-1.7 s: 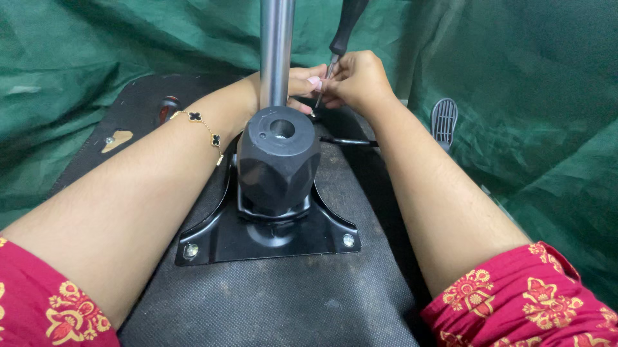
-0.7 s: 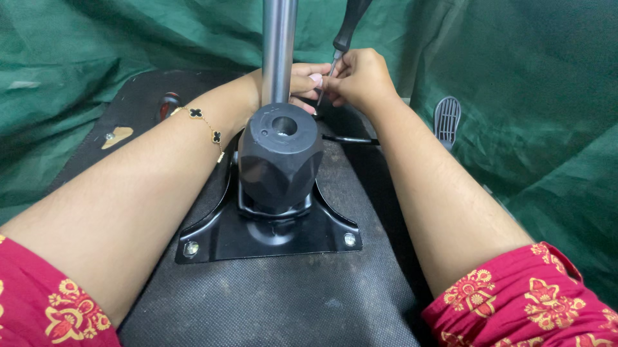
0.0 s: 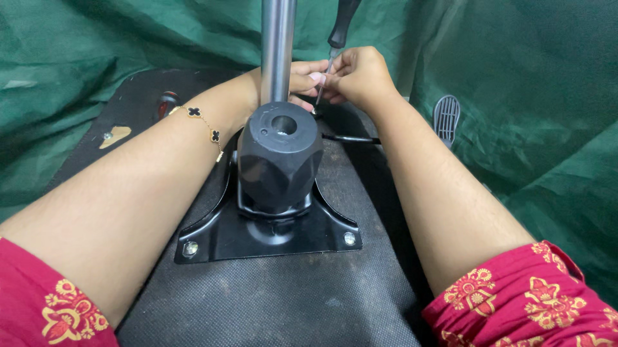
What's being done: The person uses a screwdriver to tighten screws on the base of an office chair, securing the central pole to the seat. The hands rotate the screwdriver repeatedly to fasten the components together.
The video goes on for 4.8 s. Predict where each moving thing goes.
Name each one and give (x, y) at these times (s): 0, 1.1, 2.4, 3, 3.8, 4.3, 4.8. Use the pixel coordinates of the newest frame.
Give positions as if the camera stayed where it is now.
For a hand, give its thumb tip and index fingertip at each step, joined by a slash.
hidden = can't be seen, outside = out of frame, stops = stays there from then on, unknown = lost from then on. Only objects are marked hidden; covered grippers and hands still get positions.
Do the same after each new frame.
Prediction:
black-handled screwdriver: (338, 39) (333, 39) (337, 41) (333, 40) (332, 44) (329, 44) (324, 44)
left hand: (320, 77)/(326, 63) (320, 78)/(322, 61) (315, 79)/(318, 63) (313, 78)/(317, 65) (317, 85)/(318, 90) (319, 84)/(332, 76) (317, 75)/(317, 49)

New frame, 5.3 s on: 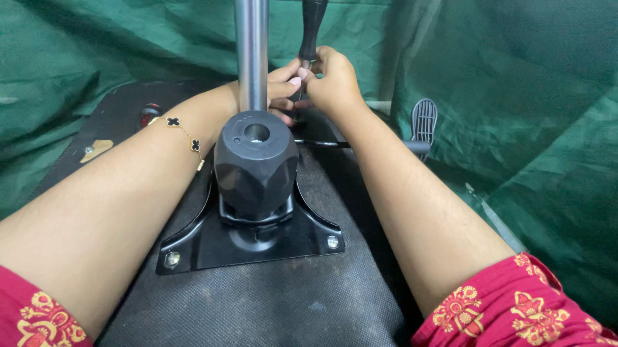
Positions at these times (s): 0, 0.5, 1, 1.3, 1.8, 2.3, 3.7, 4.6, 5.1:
black-handled screwdriver: (308, 51) (314, 52) (310, 52) (317, 52) (320, 54) (326, 59) (343, 78) (345, 82) (336, 74)
left hand: (301, 81)/(301, 54) (299, 79)/(299, 61) (299, 82)/(305, 62) (299, 80)/(303, 64) (298, 81)/(300, 66) (298, 82)/(295, 80) (286, 85)/(288, 84) (281, 83)/(284, 88) (281, 84)/(285, 88)
right hand: (302, 70)/(303, 56) (301, 74)/(319, 50) (306, 70)/(321, 46) (306, 74)/(320, 61) (300, 74)/(314, 47) (318, 54)/(329, 33) (356, 56)/(357, 48) (362, 78)/(362, 64) (353, 69)/(342, 37)

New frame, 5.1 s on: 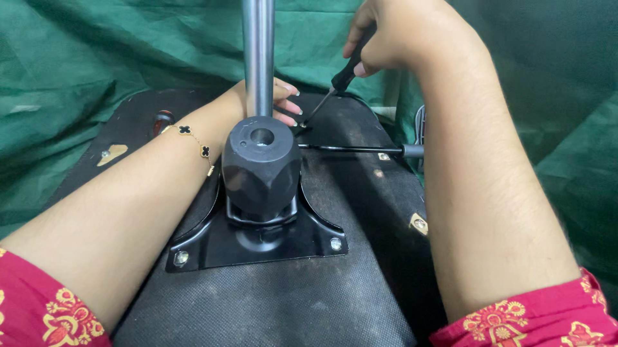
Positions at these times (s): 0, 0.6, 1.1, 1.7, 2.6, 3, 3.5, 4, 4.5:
left hand: (290, 90)/(294, 94) (291, 90)/(295, 93) (291, 89)/(296, 92) (285, 86)/(288, 91) (280, 86)/(286, 90) (281, 82)/(284, 87) (279, 88)/(282, 91) (278, 85)/(282, 90) (279, 90)/(284, 94)
right hand: (359, 74)/(348, 43) (360, 71)/(349, 42) (355, 62)/(332, 42) (347, 67)/(339, 51) (353, 78)/(339, 58) (346, 75)/(358, 65) (363, 83)/(351, 63) (349, 79)/(357, 65) (359, 84)/(345, 63)

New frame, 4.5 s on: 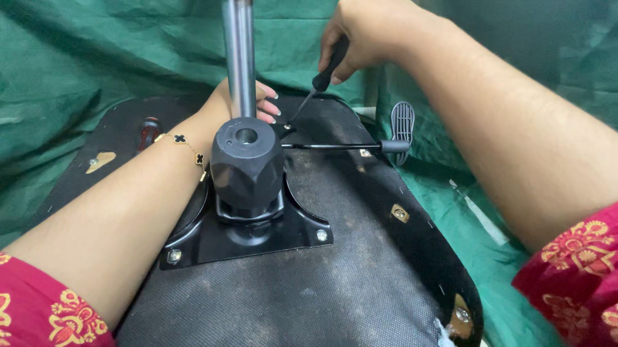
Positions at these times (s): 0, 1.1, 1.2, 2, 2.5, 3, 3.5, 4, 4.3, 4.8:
black-handled screwdriver: (323, 80) (319, 73) (317, 73) (302, 66) (299, 64) (301, 67) (323, 76) (324, 84) (330, 91) (322, 84)
right hand: (342, 84)/(327, 64) (334, 75)/(317, 55) (334, 74)/(316, 55) (312, 61)/(299, 46) (300, 59)/(296, 44) (305, 64)/(311, 56) (342, 76)/(338, 50) (343, 86)/(329, 66) (344, 89)/(341, 78) (341, 83)/(327, 64)

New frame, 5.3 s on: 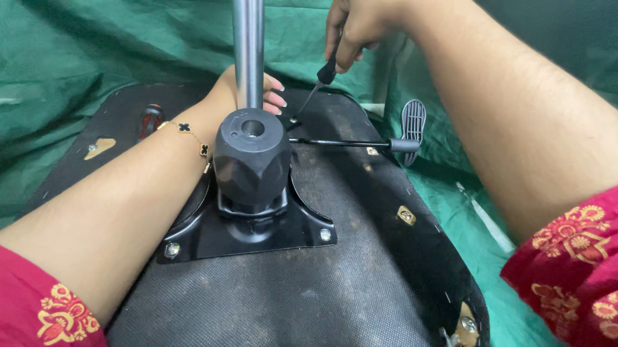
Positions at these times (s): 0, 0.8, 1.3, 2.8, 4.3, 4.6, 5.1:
black-handled screwdriver: (327, 73) (325, 75) (335, 74) (320, 62) (323, 60) (322, 65) (320, 70)
right hand: (342, 71)/(332, 54) (330, 59)/(331, 56) (353, 77)/(340, 54) (330, 63)/(322, 44) (345, 63)/(322, 45) (338, 72)/(328, 47) (329, 71)/(339, 52)

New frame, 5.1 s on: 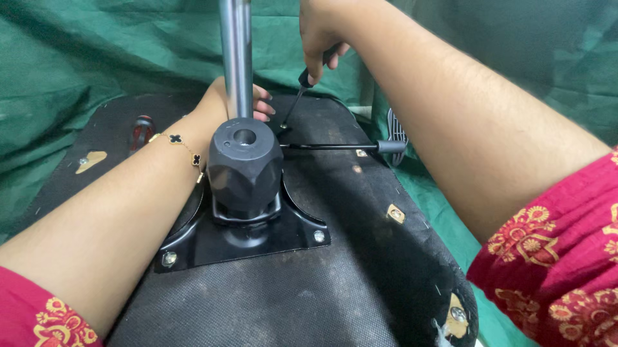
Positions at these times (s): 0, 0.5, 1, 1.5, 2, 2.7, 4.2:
black-handled screwdriver: (308, 78) (315, 85) (317, 82) (317, 74) (310, 75) (311, 77) (325, 84)
right hand: (316, 78)/(325, 60) (315, 91)/(336, 80) (324, 88)/(342, 65) (335, 80)/(315, 60) (324, 76)/(314, 55) (320, 78)/(332, 61) (328, 87)/(351, 78)

